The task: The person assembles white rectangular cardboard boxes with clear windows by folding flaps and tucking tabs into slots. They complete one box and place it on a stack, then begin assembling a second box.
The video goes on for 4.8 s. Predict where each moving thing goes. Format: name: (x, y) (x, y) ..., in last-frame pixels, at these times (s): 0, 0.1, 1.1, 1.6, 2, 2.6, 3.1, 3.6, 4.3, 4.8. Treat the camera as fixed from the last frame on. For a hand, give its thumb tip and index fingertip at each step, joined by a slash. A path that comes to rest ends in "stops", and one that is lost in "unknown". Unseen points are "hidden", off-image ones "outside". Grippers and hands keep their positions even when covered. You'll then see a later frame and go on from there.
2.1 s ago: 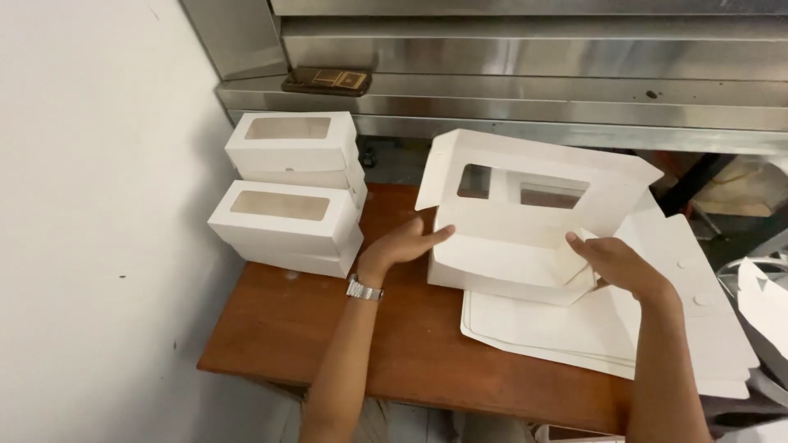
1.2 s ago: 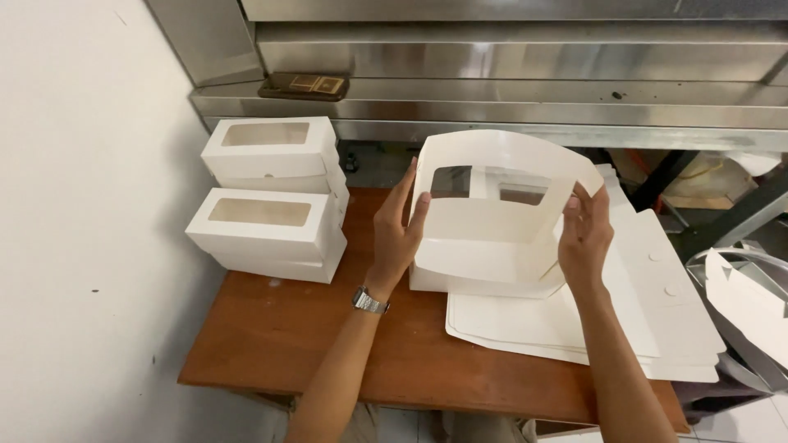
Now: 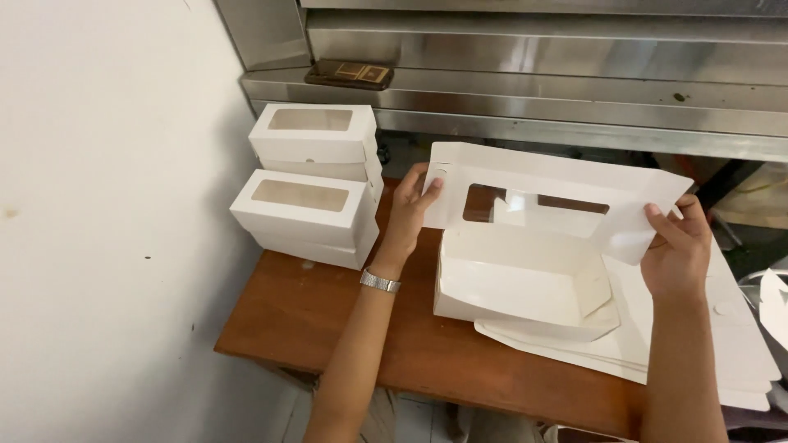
left hand: (442, 181)/(443, 170) (441, 180)/(444, 169) (437, 176)/(446, 168) (436, 177)/(444, 168) (435, 176)/(443, 166) (448, 179)/(460, 166) (453, 181)/(453, 170) (452, 185)/(462, 176) (468, 197)/(469, 192) (465, 194)/(465, 170)
right hand: (652, 209)/(672, 209) (651, 208)/(665, 212) (656, 197)/(657, 202) (658, 208)/(663, 206) (663, 207)/(661, 200) (643, 201)/(636, 191) (647, 212)/(678, 204) (657, 212)/(644, 201) (615, 215)/(626, 192) (644, 215)/(637, 186)

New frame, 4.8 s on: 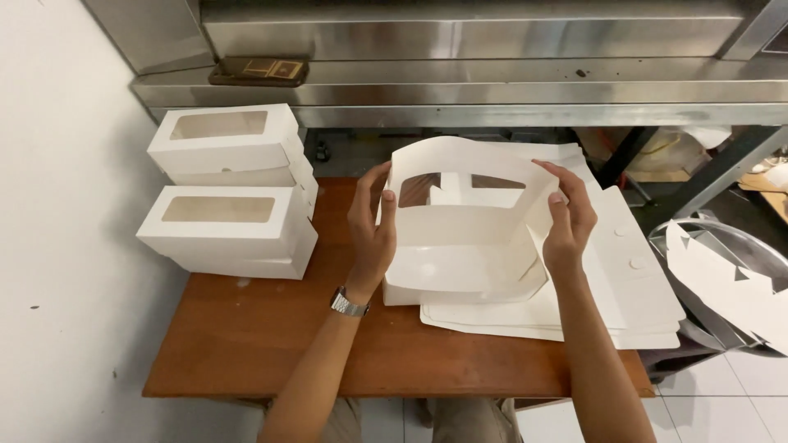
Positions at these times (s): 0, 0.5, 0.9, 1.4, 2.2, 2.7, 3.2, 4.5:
white cardboard box with clear window lid: (468, 221) (463, 228) (460, 238) (459, 231) (466, 309) (467, 320) stops
left hand: (388, 189)/(386, 164) (388, 190)/(384, 165) (389, 189)/(382, 201) (396, 184)/(395, 173) (412, 252)/(419, 240) (381, 280)/(406, 266) (368, 286)/(394, 271) (390, 286)/(388, 254)
right hand: (557, 190)/(548, 163) (565, 197)/(554, 169) (560, 185)/(540, 182) (545, 182)/(529, 174) (483, 253)/(475, 234) (519, 273)/(504, 262) (528, 287)/(506, 274) (505, 289)/(501, 265)

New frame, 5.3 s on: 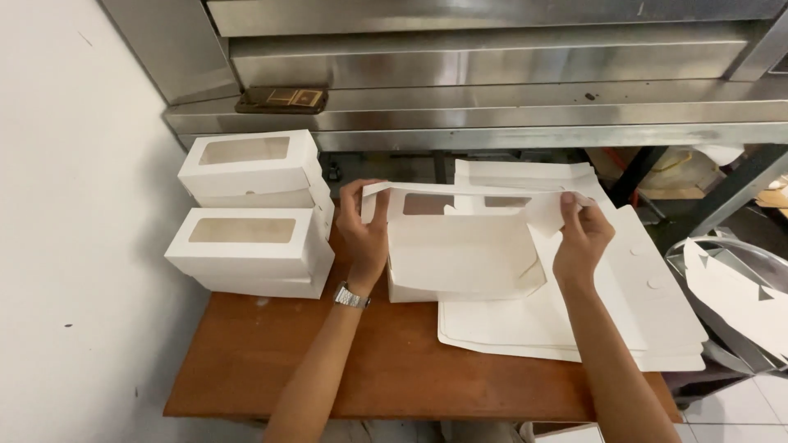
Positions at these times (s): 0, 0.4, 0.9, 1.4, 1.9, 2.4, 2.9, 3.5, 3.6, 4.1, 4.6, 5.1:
white cardboard box with clear window lid: (468, 239) (468, 253) (466, 242) (465, 243) (462, 255) (464, 250) (510, 227) (517, 221) (520, 225) (532, 234) stops
left hand: (385, 185)/(373, 183) (379, 198)/(363, 202) (400, 205)/(385, 197) (392, 204)/(382, 185) (386, 213)/(389, 204) (383, 204)/(381, 179) (547, 224)/(545, 176) (521, 189)/(518, 197) (523, 194)/(513, 196) (534, 199)/(528, 198) (531, 200)/(524, 199) (526, 203)/(523, 200)
right hand: (568, 196)/(564, 202) (582, 207)/(588, 220) (544, 236)/(550, 217) (550, 213)/(566, 187) (550, 218)/(542, 202) (554, 216)/(569, 190) (569, 190)/(580, 154) (531, 195)/(537, 185) (541, 192)/(540, 178) (560, 182)/(560, 192) (550, 181)/(546, 186) (555, 185)/(550, 192)

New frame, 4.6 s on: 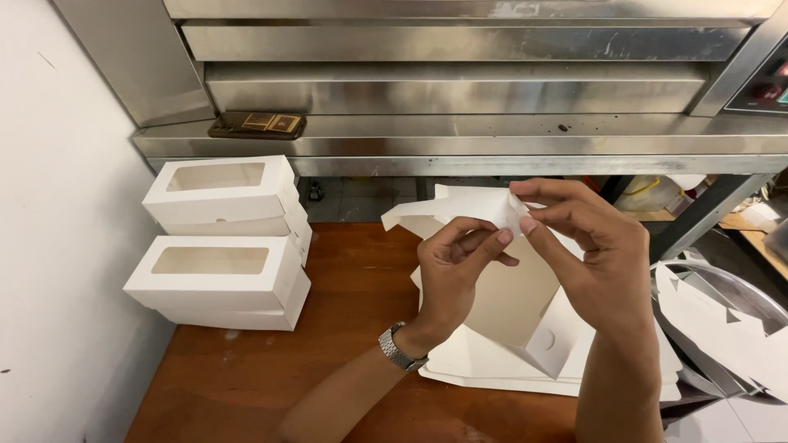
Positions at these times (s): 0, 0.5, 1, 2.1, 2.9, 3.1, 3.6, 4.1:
white cardboard box with clear window lid: (502, 273) (505, 277) (501, 272) (474, 269) (484, 300) (460, 303) (496, 240) (474, 283)
left hand: (506, 238)/(499, 236) (501, 241)/(498, 236) (503, 242)/(503, 238) (488, 241)/(488, 238) (509, 257)/(496, 242) (497, 251)/(490, 238) (442, 276)/(446, 257) (369, 353)/(395, 282)
right hand: (524, 222)/(520, 226) (529, 227)/(524, 233) (520, 241)/(513, 245) (492, 243)/(493, 238) (509, 227)/(515, 233) (522, 235)/(525, 246) (618, 196)/(601, 148) (544, 271)/(576, 216)

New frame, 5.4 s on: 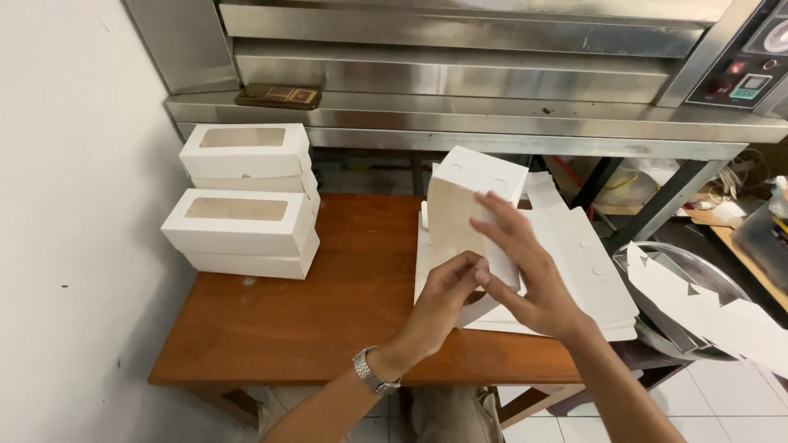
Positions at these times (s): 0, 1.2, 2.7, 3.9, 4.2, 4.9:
white cardboard box with clear window lid: (474, 228) (452, 203) (446, 191) (441, 190) (432, 188) (435, 182)
left hand: (485, 262)/(492, 280) (507, 204)/(508, 218) (514, 225)/(515, 228) (510, 233)/(510, 215) (504, 225)/(504, 208) (491, 186)/(484, 178)
right hand: (474, 271)/(466, 220) (534, 189)/(536, 198) (518, 214)/(523, 220) (513, 215)/(518, 219) (504, 216)/(504, 213) (475, 258)/(553, 207)

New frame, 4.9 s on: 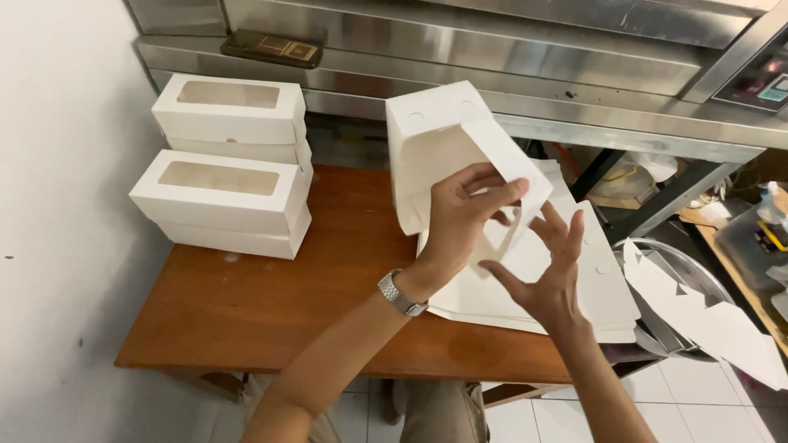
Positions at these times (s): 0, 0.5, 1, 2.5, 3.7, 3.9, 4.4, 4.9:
white cardboard box with clear window lid: (458, 172) (481, 215) (455, 191) (449, 194) (447, 213) (438, 219) (441, 217) (423, 229)
left hand: (526, 184)/(514, 173) (401, 132)/(403, 121) (398, 173)/(377, 167) (412, 167)/(427, 160) (383, 152)/(438, 132) (356, 153)/(422, 151) (369, 164)/(424, 157) (342, 214)/(376, 199)
right hand: (487, 258)/(589, 213) (565, 176)/(564, 170) (521, 175)/(536, 151) (491, 202)/(523, 193) (491, 215)/(475, 186) (480, 218)/(473, 193) (479, 215)/(474, 187) (465, 224)/(459, 185)

